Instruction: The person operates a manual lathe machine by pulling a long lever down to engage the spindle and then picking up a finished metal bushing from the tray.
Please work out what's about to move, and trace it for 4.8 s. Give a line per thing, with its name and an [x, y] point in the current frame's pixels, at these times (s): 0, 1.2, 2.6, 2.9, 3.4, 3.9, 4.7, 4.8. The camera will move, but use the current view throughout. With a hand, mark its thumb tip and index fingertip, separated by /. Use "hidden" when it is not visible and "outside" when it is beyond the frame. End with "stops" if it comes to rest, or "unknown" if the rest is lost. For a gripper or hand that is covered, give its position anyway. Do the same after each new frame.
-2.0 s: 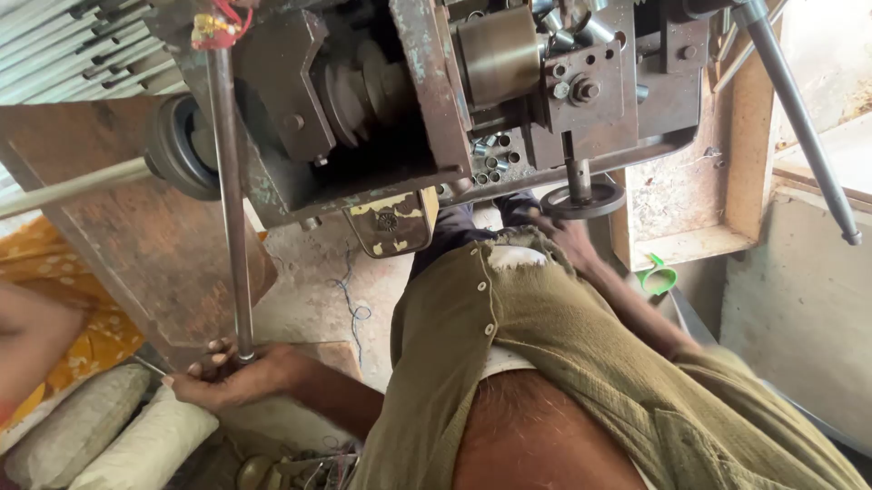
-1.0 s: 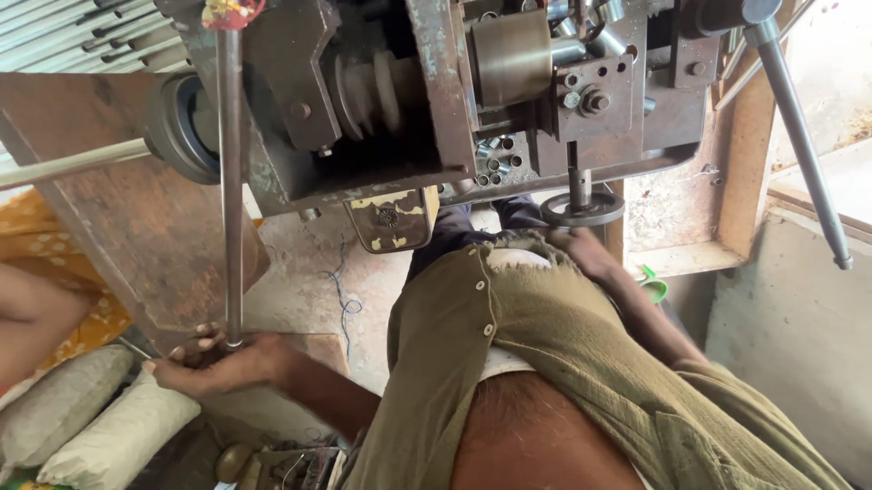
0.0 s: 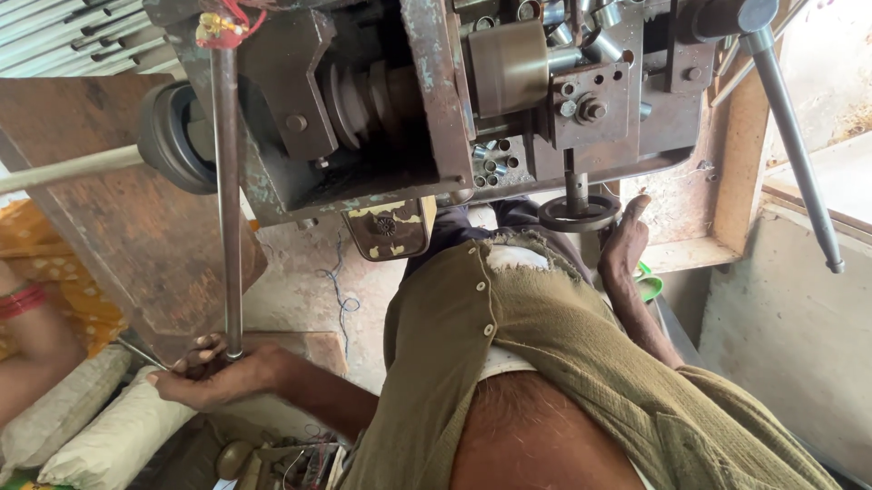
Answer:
left hand: [147, 382]/[185, 367] [219, 341]/[175, 370] [155, 375]/[185, 363] [154, 375]/[186, 363] [157, 375]/[186, 362] [234, 345]/[195, 379] [155, 375]/[186, 360] [156, 377]/[185, 362]
right hand: [651, 199]/[612, 234] [547, 224]/[542, 213] [651, 204]/[615, 240] [653, 203]/[615, 236] [530, 217]/[530, 225] [564, 213]/[554, 211] [589, 222]/[569, 233] [627, 210]/[592, 224]

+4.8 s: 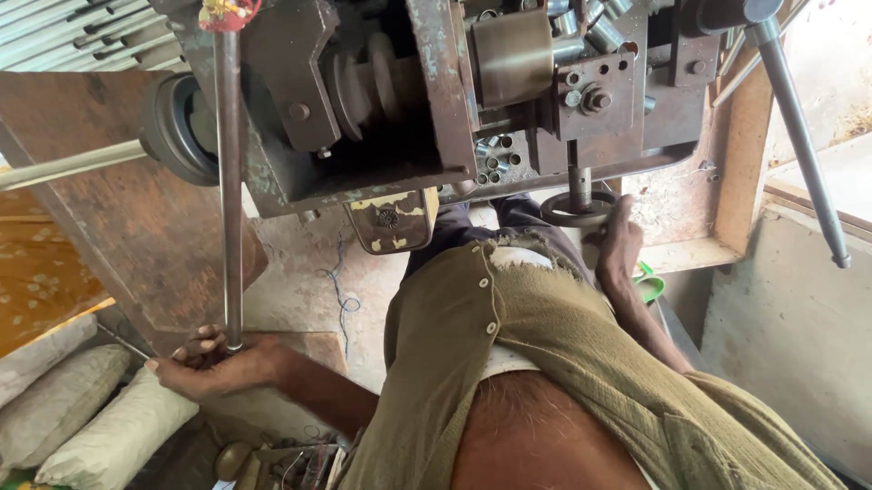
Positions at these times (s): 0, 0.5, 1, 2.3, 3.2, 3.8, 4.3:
left hand: [154, 373]/[185, 357] [156, 370]/[184, 356] [157, 374]/[192, 357] [146, 372]/[178, 359] [154, 377]/[185, 362] [152, 374]/[185, 362] [181, 352]/[175, 348]
right hand: [632, 206]/[596, 221] [655, 195]/[620, 231] [588, 211]/[572, 230] [537, 225]/[540, 220] [653, 190]/[617, 228] [599, 223]/[588, 229] [543, 216]/[545, 219]

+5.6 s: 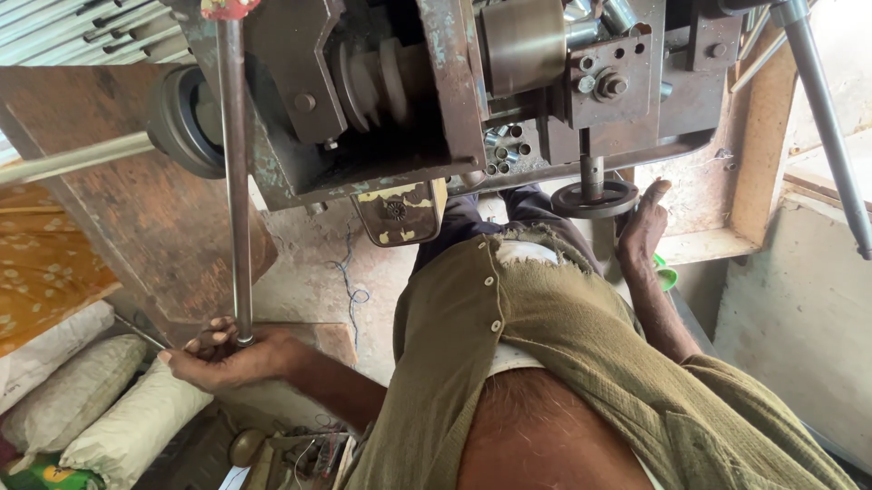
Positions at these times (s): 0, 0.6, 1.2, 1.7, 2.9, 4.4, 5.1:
left hand: [171, 365]/[198, 345] [170, 362]/[199, 344] [239, 320]/[196, 355] [209, 335]/[188, 339] [170, 351]/[202, 344] [173, 358]/[196, 336] [179, 363]/[196, 340]
right hand: [672, 183]/[633, 219] [556, 205]/[559, 212] [583, 195]/[566, 198] [586, 201]/[588, 196] [558, 201]/[555, 197] [667, 189]/[620, 199] [658, 185]/[624, 222]

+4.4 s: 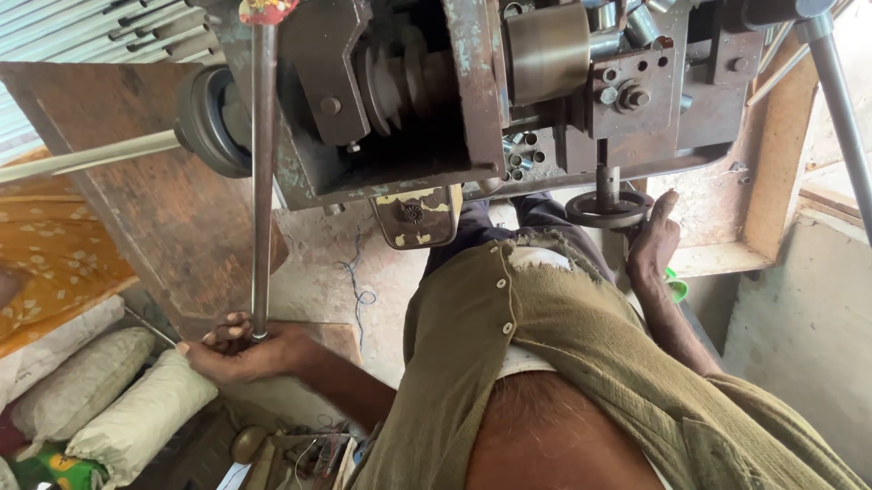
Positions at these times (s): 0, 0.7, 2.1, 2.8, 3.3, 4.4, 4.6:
right hand: [678, 198]/[629, 207] [668, 193]/[633, 229] [568, 218]/[568, 221] [682, 196]/[641, 229] [560, 211]/[560, 224] [600, 211]/[597, 205] [590, 212]/[583, 233]

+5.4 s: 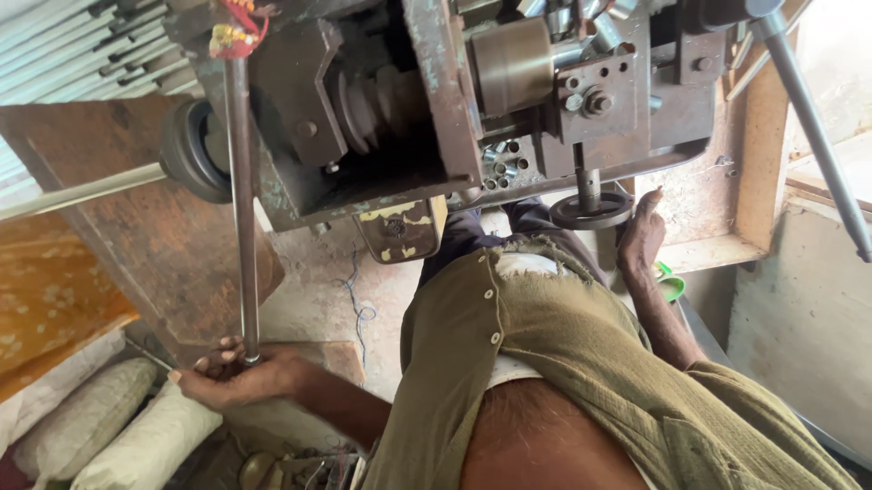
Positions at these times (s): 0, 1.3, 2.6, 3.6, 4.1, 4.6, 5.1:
long steel lathe lever: [244, 207] [265, 200] [282, 212] [283, 217] [273, 199] stops
black lathe handwheel: [591, 210] [586, 202] [604, 224] stops
small shiny metal bushing: hidden hidden hidden hidden hidden [585, 0] [706, 54]
left hand: [177, 382]/[205, 366] [225, 358]/[251, 340] [292, 335]/[311, 338] [295, 337]/[303, 335] [285, 335]/[304, 338] [277, 335]/[297, 336] [279, 345]/[299, 340]
right hand: [661, 186]/[632, 227] [549, 228]/[540, 230] [660, 408]/[610, 390] outside/[654, 476] outside [610, 7]/[588, 12] [723, 65]/[721, 68]

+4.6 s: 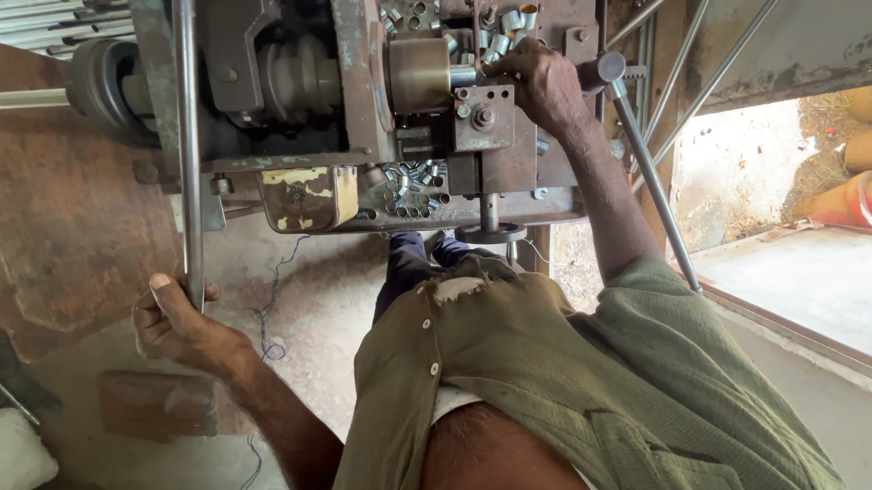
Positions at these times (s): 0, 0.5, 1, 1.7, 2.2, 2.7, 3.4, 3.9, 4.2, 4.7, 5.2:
long steel lathe lever: [189, 143] [190, 147] [201, 139] [198, 138] [200, 141] [203, 148] [199, 153] [197, 153] [200, 156] [207, 168] [207, 177]
small shiny metal bushing: [493, 63] [554, 82] [523, 139] [520, 152] [507, 147] [508, 137] [513, 132] [517, 131] [501, 141] [464, 176] [446, 188]
left hand: [156, 280]/[179, 289] [154, 289]/[180, 293] [166, 278]/[193, 289] [170, 278]/[195, 289] [174, 279]/[197, 290] [175, 278]/[201, 288] [173, 279]/[197, 290] [174, 281]/[196, 290] [176, 280]/[203, 291] [179, 284]/[203, 293] [174, 287]/[203, 299]
right hand: [511, 71]/[495, 72] [566, 92]/[565, 95] [534, 157]/[564, 124] [523, 174]/[571, 107] [528, 152]/[520, 136] [517, 148]/[510, 130] [545, 135]/[507, 140] [547, 133]/[504, 139] [526, 147]/[494, 144] [468, 192]/[487, 137] [451, 197]/[516, 124]

